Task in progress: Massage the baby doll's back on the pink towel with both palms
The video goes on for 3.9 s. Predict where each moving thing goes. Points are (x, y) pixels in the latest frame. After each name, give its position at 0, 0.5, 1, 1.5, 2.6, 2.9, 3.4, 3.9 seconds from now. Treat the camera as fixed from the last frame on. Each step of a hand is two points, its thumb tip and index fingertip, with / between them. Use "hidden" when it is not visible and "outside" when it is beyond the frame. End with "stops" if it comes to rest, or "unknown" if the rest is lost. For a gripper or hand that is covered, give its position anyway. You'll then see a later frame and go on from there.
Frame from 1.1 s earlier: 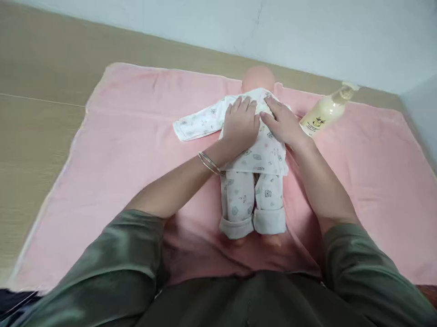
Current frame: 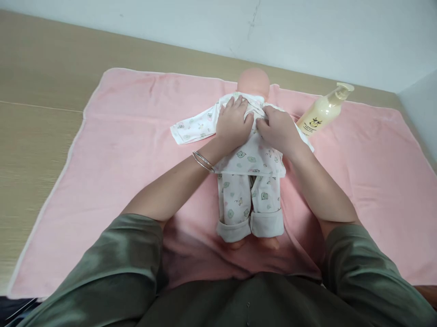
left hand: (251, 113)/(249, 100) (255, 112)/(251, 101) (257, 117)/(255, 104) (252, 118)/(253, 102) (259, 117)/(257, 103) (290, 68)/(300, 71) (311, 56)/(334, 62) (270, 54)/(300, 70)
right hand: (259, 121)/(258, 122) (256, 114)/(256, 103) (256, 114)/(255, 103) (260, 109)/(257, 96) (267, 104)/(262, 86) (366, 60)/(367, 35) (327, 79)/(340, 67) (322, 78)/(328, 85)

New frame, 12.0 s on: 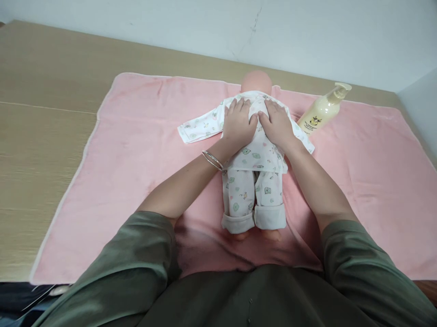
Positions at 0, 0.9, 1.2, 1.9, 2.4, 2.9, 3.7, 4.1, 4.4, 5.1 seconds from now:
left hand: (254, 115)/(253, 101) (254, 110)/(254, 103) (254, 115)/(255, 109) (256, 113)/(254, 102) (257, 114)/(254, 103) (257, 116)/(254, 103) (254, 119)/(252, 103) (249, 110)/(250, 102) (258, 118)/(255, 106) (260, 112)/(256, 112)
right hand: (257, 110)/(259, 100) (254, 117)/(254, 113) (255, 113)/(256, 106) (256, 113)/(258, 103) (255, 114)/(257, 101) (256, 114)/(258, 100) (256, 113)/(260, 101) (254, 119)/(259, 105) (260, 111)/(259, 101) unknown

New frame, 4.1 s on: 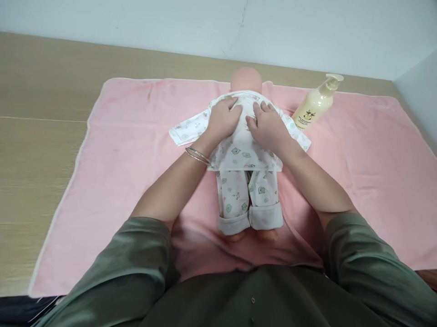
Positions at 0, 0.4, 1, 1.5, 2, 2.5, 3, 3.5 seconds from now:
left hand: (240, 108)/(242, 100) (251, 116)/(247, 104) (252, 110)/(248, 109) (246, 107)/(243, 100) (247, 108)/(242, 98) (246, 107)/(242, 99) (232, 104)/(234, 98) (291, 44)/(313, 64)
right hand: (247, 117)/(251, 103) (252, 109)/(251, 98) unknown

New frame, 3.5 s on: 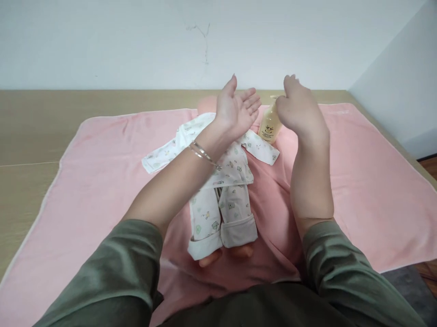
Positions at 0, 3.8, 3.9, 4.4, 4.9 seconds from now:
left hand: (232, 78)/(260, 90) outside/(159, 78) (22, 113)/(152, 70) (130, 82)/(167, 75) (200, 128)/(209, 125)
right hand: (279, 91)/(273, 94) (110, 298)/(79, 166) (107, 298)/(81, 177) (179, 166)/(155, 150) (214, 136)/(208, 125)

